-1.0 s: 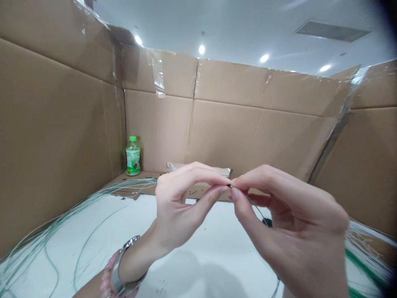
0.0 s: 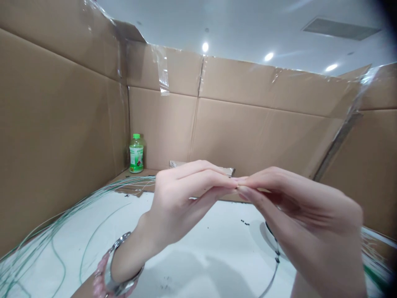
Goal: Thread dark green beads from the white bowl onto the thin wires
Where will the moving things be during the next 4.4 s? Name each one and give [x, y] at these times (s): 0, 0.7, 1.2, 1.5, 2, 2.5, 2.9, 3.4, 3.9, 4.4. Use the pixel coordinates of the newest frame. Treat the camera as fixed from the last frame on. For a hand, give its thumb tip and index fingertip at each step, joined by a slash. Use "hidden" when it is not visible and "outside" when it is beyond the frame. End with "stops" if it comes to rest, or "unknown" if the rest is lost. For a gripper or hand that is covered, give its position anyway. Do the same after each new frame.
thin wire strung with dark green beads: [277, 251] [280, 263] [272, 257] [270, 257] [267, 266] [261, 266] [263, 267] [261, 215] [272, 283] hidden
left hand: [228, 188]/[240, 194] [231, 186]/[239, 187] [235, 183]/[241, 186] [237, 177]/[237, 179] [236, 178]/[240, 178] [236, 180]/[244, 180] [230, 172]/[234, 178] [227, 177]/[231, 181] [226, 177]/[232, 179] [224, 179]/[235, 178]
right hand: [243, 193]/[242, 198] [243, 187]/[246, 191] [241, 188]/[243, 191] [240, 188]/[244, 190] [239, 188]/[241, 189] [239, 189]/[240, 186] [238, 185]/[236, 178] [246, 184]/[238, 186] [248, 188]/[239, 188] [245, 183]/[239, 186]

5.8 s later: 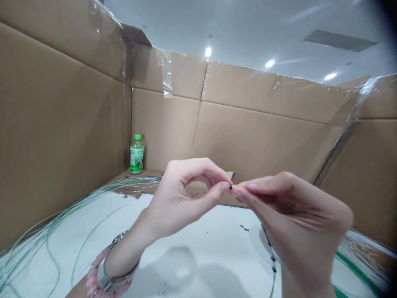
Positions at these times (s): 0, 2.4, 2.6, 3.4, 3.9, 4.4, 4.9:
thin wire strung with dark green beads: [272, 255] outside outside outside [261, 230] [251, 216] [246, 214]
small dark green bead: hidden hidden hidden [253, 217] [223, 190] [215, 182] [215, 184]
right hand: [236, 193]/[247, 193] [284, 238]/[280, 241] [282, 239]/[277, 241] [262, 231]/[269, 239] [230, 201]/[232, 209] [225, 191]/[224, 201] [223, 190]/[222, 203]

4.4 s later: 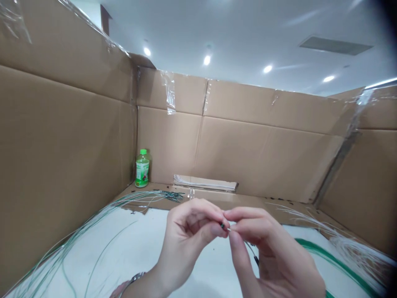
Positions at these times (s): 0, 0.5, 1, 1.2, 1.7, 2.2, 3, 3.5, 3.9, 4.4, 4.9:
thin wire strung with dark green beads: [256, 260] [252, 258] [231, 227] [231, 228] [230, 228] [245, 285] [234, 244] [235, 275] [244, 245] [239, 237] [242, 281]
small dark green bead: [223, 226] [224, 226] [224, 225] [224, 226] [224, 226] [221, 221] [216, 209] [219, 211] [220, 211] [220, 213] [222, 215]
left hand: [224, 225]/[222, 223] [224, 226]/[206, 206] [222, 224]/[203, 210] [222, 223]/[203, 210] [221, 223]/[201, 209] [215, 223]/[206, 205] [212, 210]/[218, 214] [211, 214]/[219, 214] [212, 213]/[219, 216] [213, 215]/[219, 217] [216, 218]/[221, 218]
right hand: [232, 229]/[232, 244] [231, 228]/[231, 246] [231, 228]/[228, 240] [230, 227]/[227, 238] [229, 226]/[228, 238] [227, 227]/[227, 237] [231, 214]/[228, 218] [230, 219]/[225, 221] [231, 216]/[226, 221] [230, 218]/[227, 221] [232, 217]/[231, 225]

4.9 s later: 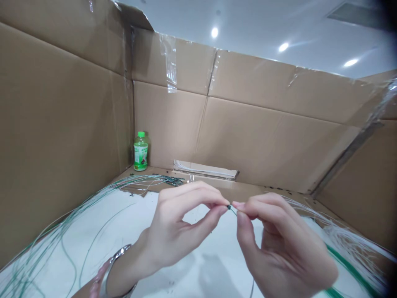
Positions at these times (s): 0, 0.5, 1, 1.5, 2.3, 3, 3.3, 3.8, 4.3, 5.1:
thin wire strung with dark green beads: [252, 286] [253, 290] [250, 233] [249, 284] [238, 273] [242, 247] [247, 285] [248, 242] [245, 288] [248, 241]
right hand: [241, 210]/[241, 221] [237, 211]/[237, 219] [239, 208]/[236, 216] [242, 209]/[236, 217] [238, 207]/[235, 214] [236, 207]/[233, 214] [238, 208]/[229, 212] [234, 212]/[252, 198] [234, 210]/[256, 193] [234, 213]/[263, 186]

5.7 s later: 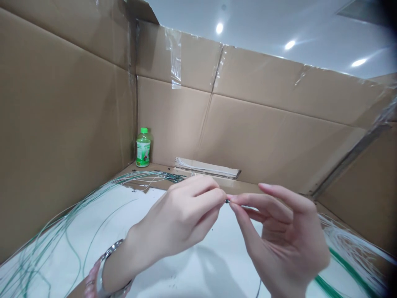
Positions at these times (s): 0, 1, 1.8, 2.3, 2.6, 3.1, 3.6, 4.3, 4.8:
thin wire strung with dark green beads: [259, 286] [261, 224] [265, 265] [306, 294] [310, 297] outside outside outside outside
small dark green bead: hidden hidden hidden hidden hidden hidden [231, 257] [230, 274] [230, 276]
left hand: [216, 200]/[223, 209] [199, 188]/[203, 201] [241, 212]/[231, 227] [292, 246]/[279, 256] [259, 226]/[254, 224] [250, 225]/[248, 219] [238, 258]/[230, 253] [233, 274]/[230, 277] [232, 274]/[230, 278]
right hand: [238, 208]/[264, 187] [240, 202]/[239, 202] [246, 222]/[244, 215] [292, 249]/[288, 253] [294, 250]/[292, 253] [298, 255]/[293, 256] [249, 257]/[249, 260] [237, 279]/[238, 291] [235, 282]/[238, 295]

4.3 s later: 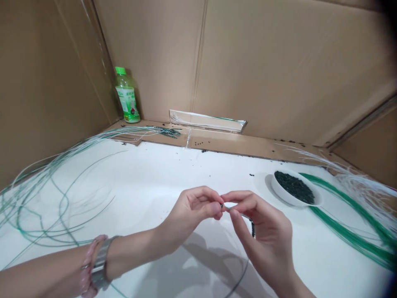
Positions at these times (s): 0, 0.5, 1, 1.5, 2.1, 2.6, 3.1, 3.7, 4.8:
thin wire strung with dark green beads: [253, 230] [252, 231] [253, 233] [252, 233] [252, 233] [260, 235] [257, 234] [257, 235] [250, 246]

